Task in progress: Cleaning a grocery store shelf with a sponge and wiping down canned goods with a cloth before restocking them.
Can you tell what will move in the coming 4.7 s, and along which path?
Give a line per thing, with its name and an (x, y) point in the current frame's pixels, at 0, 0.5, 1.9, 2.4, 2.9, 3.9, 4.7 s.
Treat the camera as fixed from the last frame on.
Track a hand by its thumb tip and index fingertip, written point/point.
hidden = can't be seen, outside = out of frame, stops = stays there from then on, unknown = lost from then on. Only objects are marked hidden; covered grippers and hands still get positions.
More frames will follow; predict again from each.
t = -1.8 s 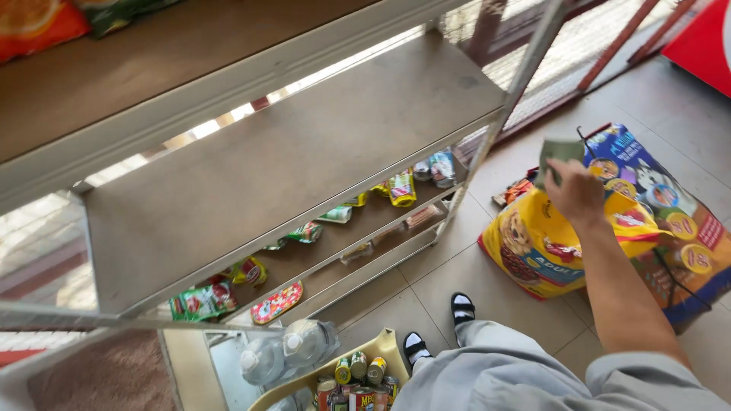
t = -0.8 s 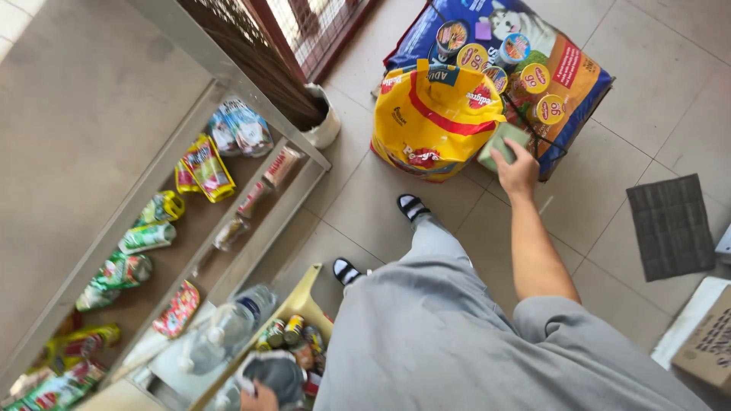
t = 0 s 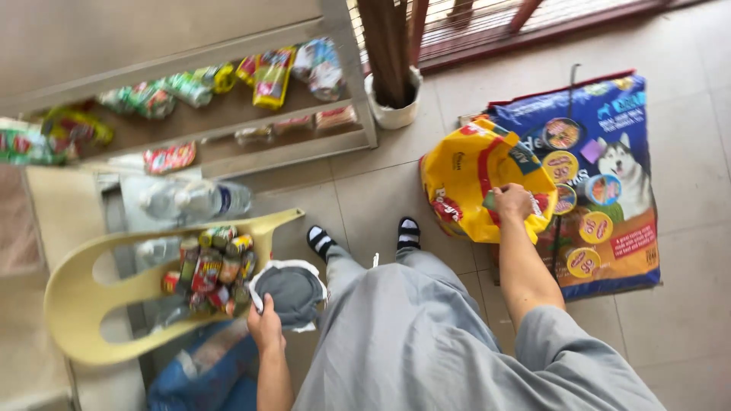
green sponge: (495, 201) (490, 184) hidden (470, 188) stops
round gray and white cloth: (288, 295) (275, 294) (288, 159) (295, 135) (297, 140) (284, 173) (318, 181)
left hand: (266, 296)/(266, 293) (250, 298)/(252, 294) unknown
right hand: (495, 186)/(501, 188) (478, 198)/(484, 202) (283, 146)/(298, 140) (289, 124)/(301, 115) (288, 128)/(297, 120) (277, 164)/(287, 163) (328, 180)/(332, 177)

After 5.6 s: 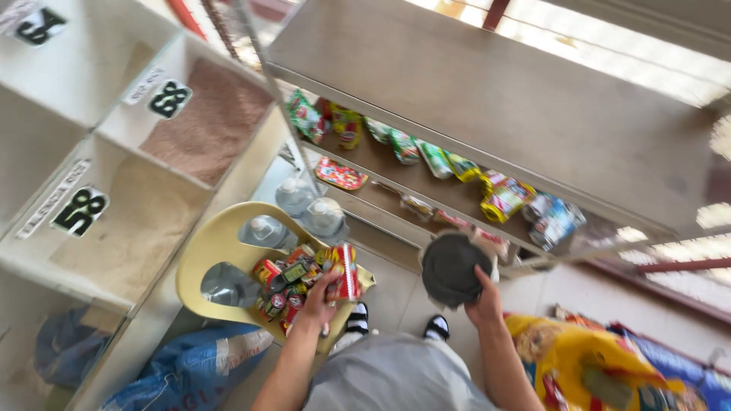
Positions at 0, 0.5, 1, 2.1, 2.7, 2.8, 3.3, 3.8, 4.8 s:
round gray and white cloth: (456, 268) (551, 293) (685, 317) (508, 300) (497, 268) (515, 279) (530, 294) (577, 292) (532, 249)
red sardine can: (344, 273) (499, 272) (586, 314) (468, 266) (455, 260) (470, 280) (473, 297) (498, 320) (466, 291)
left hand: (339, 271)/(349, 268) (511, 244)/(519, 272) (601, 287)/(613, 308) (485, 252)/(498, 253) (458, 231)/(479, 246) (468, 240)/(491, 258) (480, 256)/(503, 271) (486, 274)/(517, 290) (472, 232)/(501, 254)
right hand: (474, 267)/(467, 261) (544, 336)/(542, 296) (660, 305)/(713, 288) (502, 296)/(539, 268) (459, 284)/(502, 250) (485, 284)/(531, 249) (499, 335)/(525, 287) (541, 288)/(567, 268) (493, 278)/(508, 262)

